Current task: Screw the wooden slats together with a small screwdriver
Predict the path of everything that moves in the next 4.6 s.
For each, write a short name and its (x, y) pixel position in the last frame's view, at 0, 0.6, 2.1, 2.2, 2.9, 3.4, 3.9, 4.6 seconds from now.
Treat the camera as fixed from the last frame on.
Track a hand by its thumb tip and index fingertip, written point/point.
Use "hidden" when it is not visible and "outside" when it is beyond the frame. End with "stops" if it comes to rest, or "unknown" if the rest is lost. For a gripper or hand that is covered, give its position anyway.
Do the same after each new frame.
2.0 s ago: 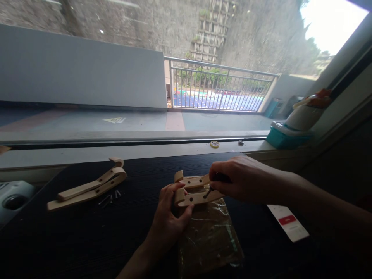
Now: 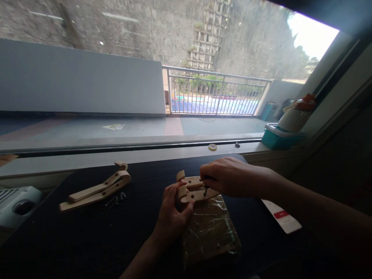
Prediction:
small black-handled screwdriver: (207, 184) (208, 183) (215, 180) (214, 180) (212, 183) (209, 183) stops
right hand: (206, 180)/(211, 183) (211, 182)/(211, 185) (218, 178)/(217, 180) (217, 179)/(216, 181) (218, 185)/(216, 190) (209, 182)/(210, 184) (213, 184)/(212, 187) (211, 184)/(213, 189)

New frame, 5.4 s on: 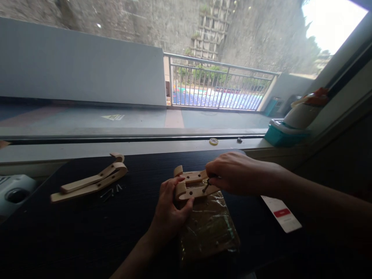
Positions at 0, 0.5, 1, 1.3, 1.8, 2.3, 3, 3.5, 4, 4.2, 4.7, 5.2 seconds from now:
small black-handled screwdriver: (210, 181) (208, 183) (208, 182) (208, 182) (213, 180) (228, 175) (227, 175) (221, 185) (209, 185) (209, 183) stops
right hand: (213, 180)/(216, 185) (215, 183)/(216, 186) (204, 175)/(212, 178) (215, 179)/(211, 183) (213, 174)/(221, 183) (229, 179)/(225, 174) (229, 179)/(222, 175) (227, 188)/(217, 190) (218, 186)/(217, 194) (211, 182)/(212, 186) (214, 180)/(216, 185) (212, 181)/(213, 183)

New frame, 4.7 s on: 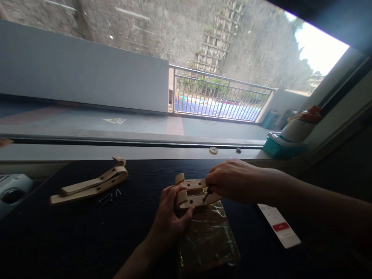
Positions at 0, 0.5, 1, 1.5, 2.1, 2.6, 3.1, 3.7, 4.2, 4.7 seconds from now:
right hand: (215, 188)/(217, 194) (214, 190)/(214, 191) (215, 189)/(218, 195) (217, 191)/(221, 196) (220, 190)/(219, 194) (218, 191)/(219, 193) (214, 188)/(217, 191) (215, 191)/(217, 196) (220, 194)/(219, 201) (210, 186)/(216, 189)

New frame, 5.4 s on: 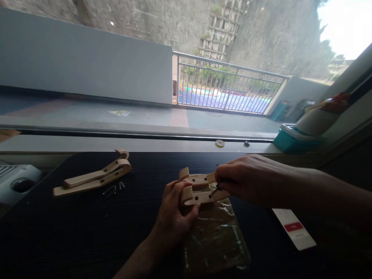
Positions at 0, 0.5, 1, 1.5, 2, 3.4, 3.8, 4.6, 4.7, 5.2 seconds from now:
right hand: (224, 186)/(227, 189) (222, 188)/(223, 190) (213, 180)/(225, 186) (217, 176)/(222, 182) (218, 180)/(218, 185) (217, 177)/(225, 183) (214, 161)/(222, 173) (219, 168)/(226, 176) (220, 175)/(226, 177) (217, 169)/(225, 178)

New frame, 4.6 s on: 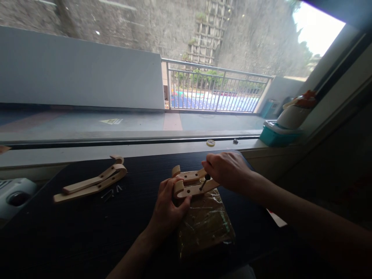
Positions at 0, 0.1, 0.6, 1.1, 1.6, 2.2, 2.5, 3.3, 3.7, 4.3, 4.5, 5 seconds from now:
right hand: (204, 162)/(212, 169) (204, 168)/(210, 169) (203, 163)/(210, 171) (205, 175)/(209, 178) (205, 171)/(211, 174) (202, 163)/(209, 168) (204, 171)/(211, 175) (200, 172)/(206, 176) (200, 160)/(210, 168) (204, 167)/(213, 175) (203, 169)/(212, 174) (200, 163)/(210, 171)

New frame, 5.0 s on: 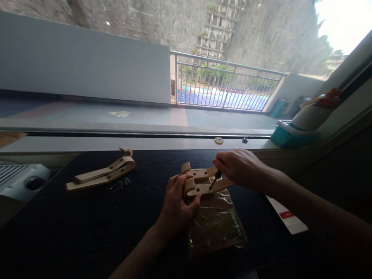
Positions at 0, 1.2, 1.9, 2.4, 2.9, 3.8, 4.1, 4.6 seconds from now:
small black-handled screwdriver: (218, 174) (217, 177) (222, 171) (222, 174) (223, 177) (215, 182) (216, 179) (214, 182)
right hand: (213, 161)/(222, 171) (220, 176)/(224, 178) (224, 166)/(225, 169) unknown

